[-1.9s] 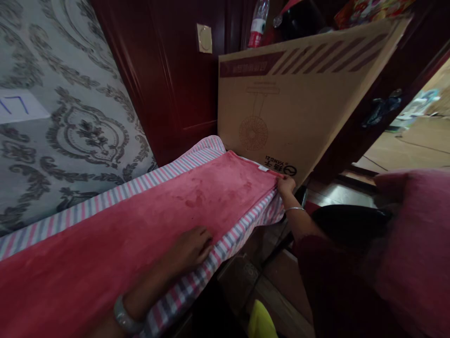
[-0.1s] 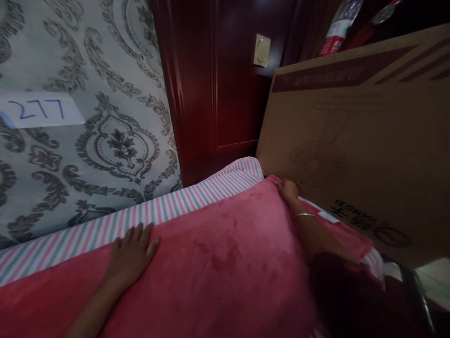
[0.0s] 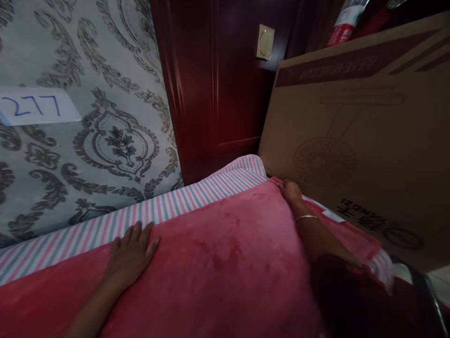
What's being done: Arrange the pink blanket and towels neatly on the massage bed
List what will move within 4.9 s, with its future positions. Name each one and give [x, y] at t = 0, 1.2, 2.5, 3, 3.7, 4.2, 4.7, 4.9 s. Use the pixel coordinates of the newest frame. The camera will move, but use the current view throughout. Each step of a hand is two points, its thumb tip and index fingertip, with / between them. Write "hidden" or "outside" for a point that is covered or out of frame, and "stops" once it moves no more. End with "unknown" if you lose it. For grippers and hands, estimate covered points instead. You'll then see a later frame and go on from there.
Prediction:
pink plush blanket: [141, 286] [134, 300] [134, 300] [104, 328] outside outside [131, 326] [130, 329]
left hand: [153, 241]/[148, 226] [156, 238]/[150, 224] outside unknown
right hand: [277, 183]/[281, 184] [278, 201]/[275, 191] [236, 308]/[228, 282] outside outside unknown

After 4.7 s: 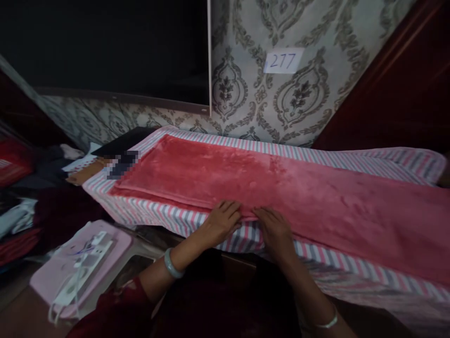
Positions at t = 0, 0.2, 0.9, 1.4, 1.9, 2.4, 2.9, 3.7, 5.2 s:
left hand: [240, 222]/[241, 217] [223, 213]/[226, 211] [207, 218]/[208, 204] [125, 185]/[124, 183] [117, 184]/[118, 185] [136, 178]/[134, 169] [160, 185]/[155, 173] [177, 161]/[174, 156] [181, 145]/[178, 142]
right hand: [261, 219]/[249, 210] [260, 218]/[250, 209] [226, 223]/[220, 208] [225, 223]/[220, 211] [216, 209]/[209, 210] [200, 203]/[194, 196] [189, 220]/[181, 202] [190, 220]/[180, 202] [188, 205]/[179, 190]

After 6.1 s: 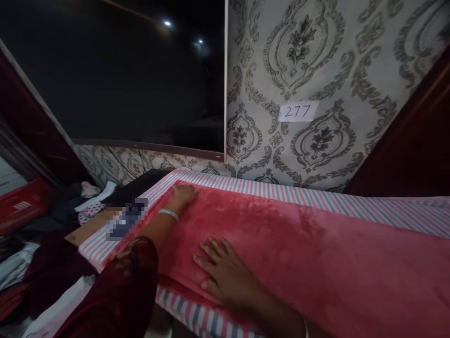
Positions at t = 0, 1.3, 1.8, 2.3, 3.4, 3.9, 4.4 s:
pink plush blanket: [302, 253] [317, 276] [329, 296] [376, 308] [370, 297] [384, 289] [387, 289]
left hand: [206, 196]/[203, 189] [128, 248]/[121, 243] [130, 228]/[129, 235] [238, 244]/[239, 240] [256, 301]/[271, 285] [283, 327]/[303, 307] [294, 325]/[308, 306]
right hand: [200, 287]/[193, 259] [221, 315]/[210, 293] [219, 320]/[207, 291] [280, 249]/[272, 233] [263, 197]/[266, 180] [284, 207]/[291, 195] [286, 208]/[290, 196]

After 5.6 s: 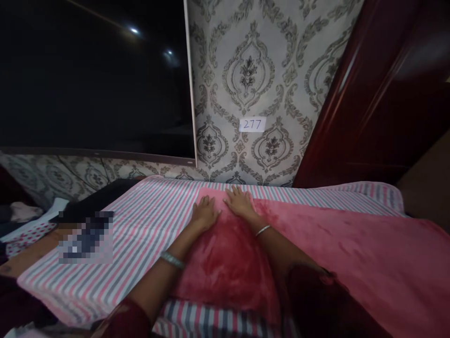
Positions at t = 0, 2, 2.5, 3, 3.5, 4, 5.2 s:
pink plush blanket: [306, 249] [295, 226] [245, 245] [209, 260] [264, 248] stops
left hand: [218, 212]/[212, 200] [190, 252]/[194, 246] [188, 265]/[193, 248] [119, 245]/[120, 234] [187, 250]/[187, 228] [210, 257]/[208, 237] unknown
right hand: [225, 201]/[226, 191] [233, 204]/[233, 198] unknown

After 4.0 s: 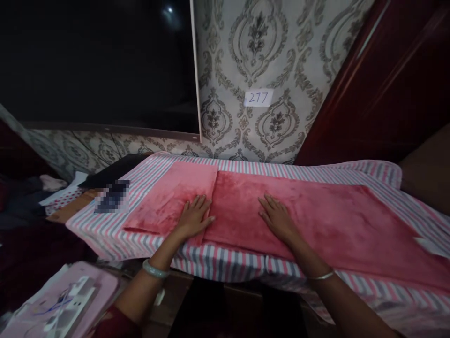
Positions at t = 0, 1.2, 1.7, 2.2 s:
pink plush blanket: [264, 211] [264, 211] [264, 211] [257, 202]
right hand: [261, 211]/[258, 200] [303, 200]/[305, 189] [383, 217]/[384, 207] [428, 241]/[437, 249]

